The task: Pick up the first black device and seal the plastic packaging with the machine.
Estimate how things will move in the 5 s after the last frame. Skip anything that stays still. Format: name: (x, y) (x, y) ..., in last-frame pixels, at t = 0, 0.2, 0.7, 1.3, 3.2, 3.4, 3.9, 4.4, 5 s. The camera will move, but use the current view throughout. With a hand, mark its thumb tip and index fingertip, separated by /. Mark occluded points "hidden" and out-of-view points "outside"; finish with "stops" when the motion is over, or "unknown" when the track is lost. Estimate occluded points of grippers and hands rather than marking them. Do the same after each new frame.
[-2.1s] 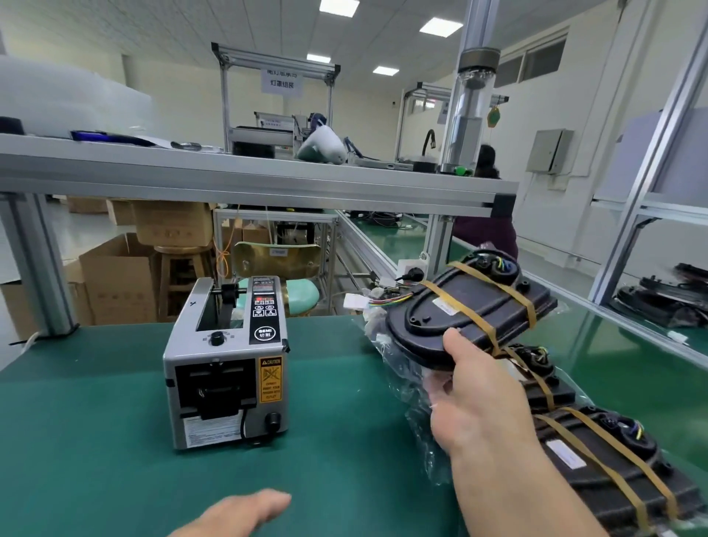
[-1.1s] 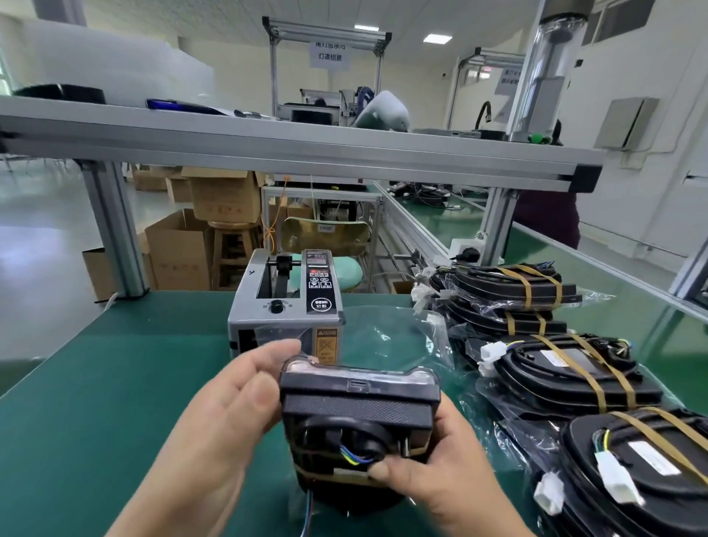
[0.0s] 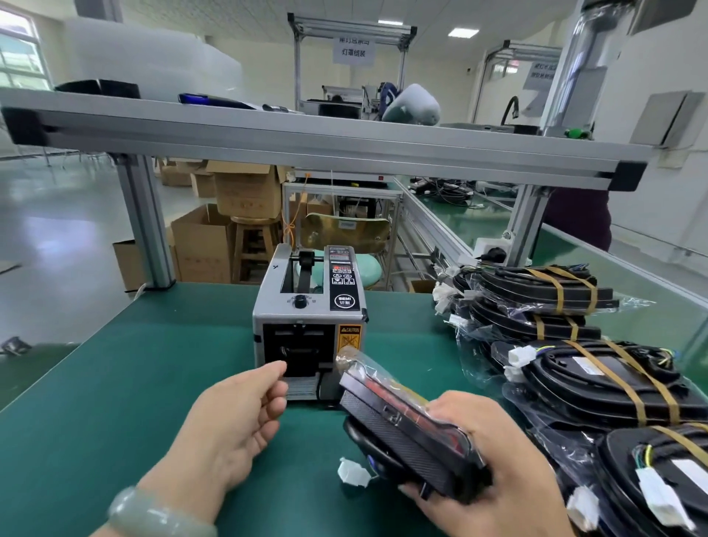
small piece of clear tape: hidden hidden hidden hidden (297, 347) (310, 363) hidden hidden hidden
left hand: (288, 361)/(286, 370) (296, 353)/(291, 362) (296, 340)/(298, 348) (286, 348)/(291, 354) (289, 348)/(295, 354) (306, 357)/(299, 373) (378, 385)/(380, 407) (389, 395)/(401, 418) (391, 395)/(402, 432)
right hand: (399, 467)/(418, 412) (399, 474)/(411, 415) (401, 479)/(422, 410) (399, 476)/(424, 411) (407, 474)/(423, 411) (402, 478)/(424, 413) (401, 477)/(428, 409) stops

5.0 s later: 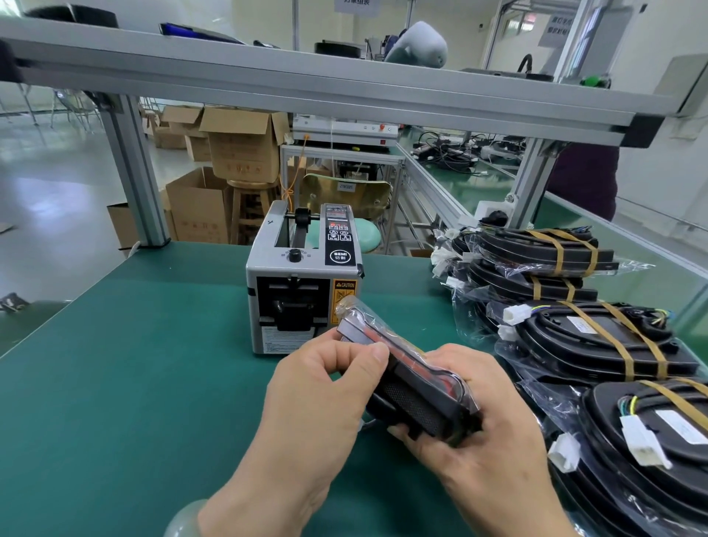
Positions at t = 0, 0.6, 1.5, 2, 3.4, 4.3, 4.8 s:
black tail light with plastic film and rubber bands: (407, 381) (407, 378) (399, 404) (384, 389) (385, 392) stops
left hand: (383, 343)/(393, 378) (407, 352)/(387, 327) (337, 388)/(345, 328) (283, 304)/(283, 312) (306, 328)/(313, 349) (317, 342)/(339, 358) (322, 340)/(339, 360)
right hand: (392, 421)/(420, 354) (397, 425)/(416, 357) (391, 442)/(346, 331) (387, 411)/(353, 339) (388, 421)/(350, 344) (379, 422)/(384, 384) (383, 421)/(389, 386)

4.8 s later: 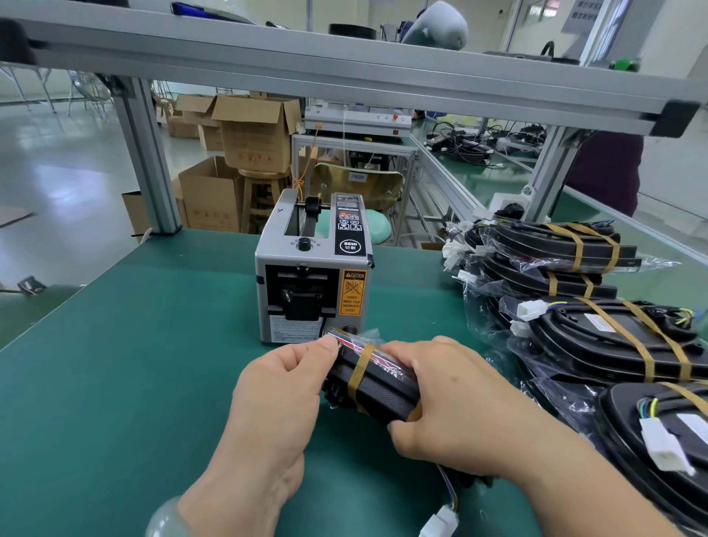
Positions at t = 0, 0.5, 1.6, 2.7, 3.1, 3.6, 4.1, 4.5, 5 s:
black tail light with plastic film and rubber bands: (395, 390) (394, 392) (395, 391) (394, 392) (395, 392) (395, 392) (400, 388) (404, 390) (413, 377)
left hand: (330, 330)/(347, 351) (328, 333)/(350, 349) (326, 333)/(341, 352) (330, 334)/(325, 345) (345, 335)/(349, 321) (334, 312)/(353, 305) (342, 319)/(350, 303) (343, 329)/(354, 309) (293, 293)/(294, 301)
right hand: (391, 414)/(398, 379) (389, 413)/(393, 379) (387, 416)/(390, 381) (387, 418)/(392, 386) (388, 417)/(394, 384) (392, 414)/(392, 379) (437, 433)/(442, 387) (429, 462)/(432, 362) (432, 423)/(436, 343)

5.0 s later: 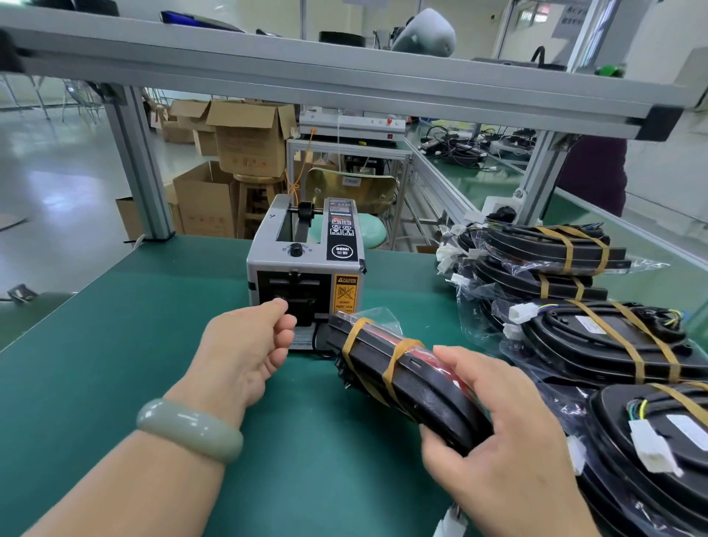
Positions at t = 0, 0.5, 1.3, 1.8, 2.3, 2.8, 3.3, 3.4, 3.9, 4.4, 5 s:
black tail light with plastic film and rubber bands: (405, 382) (399, 381) (399, 381) (399, 384) (401, 387) (401, 388) (398, 390) (399, 388) (404, 385) (415, 396) (415, 407)
small piece of clear tape: hidden hidden (342, 327) hidden hidden hidden (388, 372) hidden hidden hidden hidden
left hand: (285, 299)/(287, 307) (290, 287)/(291, 294) (343, 316)/(339, 336) (378, 355)/(382, 387) (384, 355)/(381, 396) (387, 358)/(396, 381) (377, 350)/(360, 336) (394, 345)/(357, 323) (374, 339)/(392, 333) (392, 403)/(403, 348) (396, 410)/(414, 358)
right hand: (424, 428)/(427, 348) (418, 429)/(415, 347) (410, 426)/(403, 346) (407, 430)/(395, 345) (413, 433)/(400, 352) (412, 437)/(401, 354) (413, 439)/(398, 359) (412, 440)/(397, 358) (408, 439)/(411, 357) (437, 393)/(440, 396) (419, 379)/(432, 368)

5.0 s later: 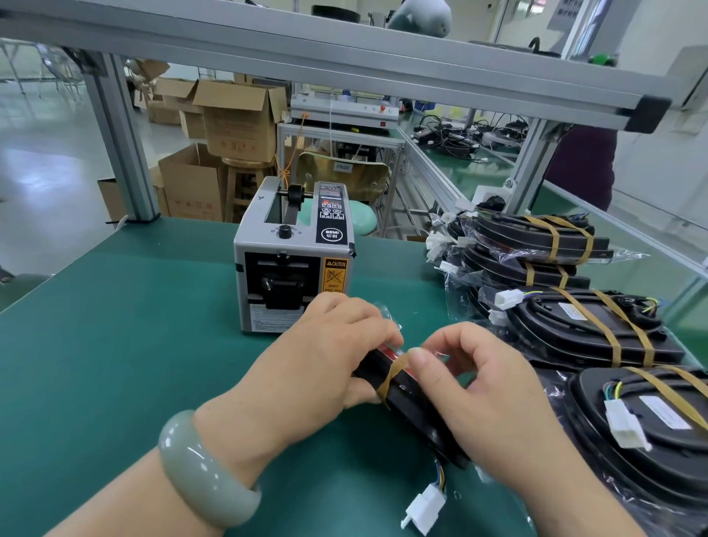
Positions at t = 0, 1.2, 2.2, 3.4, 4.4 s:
black tail light with plastic film and rubber bands: (400, 387) (371, 347) (394, 339) (381, 358) (380, 363)
left hand: (382, 391)/(401, 340) (344, 352)/(350, 324) (282, 273)/(283, 279) (345, 319)/(354, 334) (343, 330)/(359, 343)
right hand: (405, 359)/(418, 349) (366, 376)/(386, 289) (372, 381)/(393, 310) (365, 395)/(381, 319) (360, 399)/(375, 323)

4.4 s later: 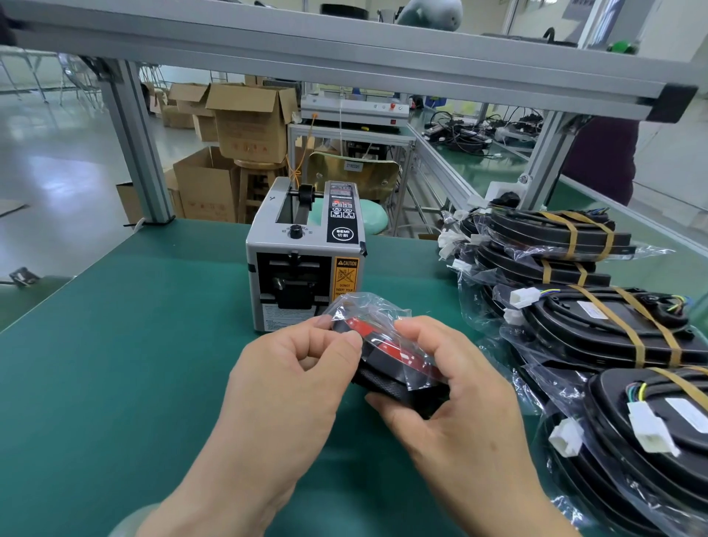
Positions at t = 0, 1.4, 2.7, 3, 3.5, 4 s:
black tail light with plastic film and rubber bands: (393, 363) (393, 360) (379, 368) (376, 369) (368, 376) (366, 379)
left hand: (355, 331)/(370, 343) (358, 324)/(357, 314) (350, 320)/(376, 321) (333, 307)/(353, 295) (292, 273)/(296, 282) (284, 275)/(290, 281)
right hand: (372, 400)/(387, 323) (372, 405)/(390, 318) (356, 396)/(368, 305) (362, 395)/(350, 311) (352, 407)/(347, 319) (348, 410)/(347, 322)

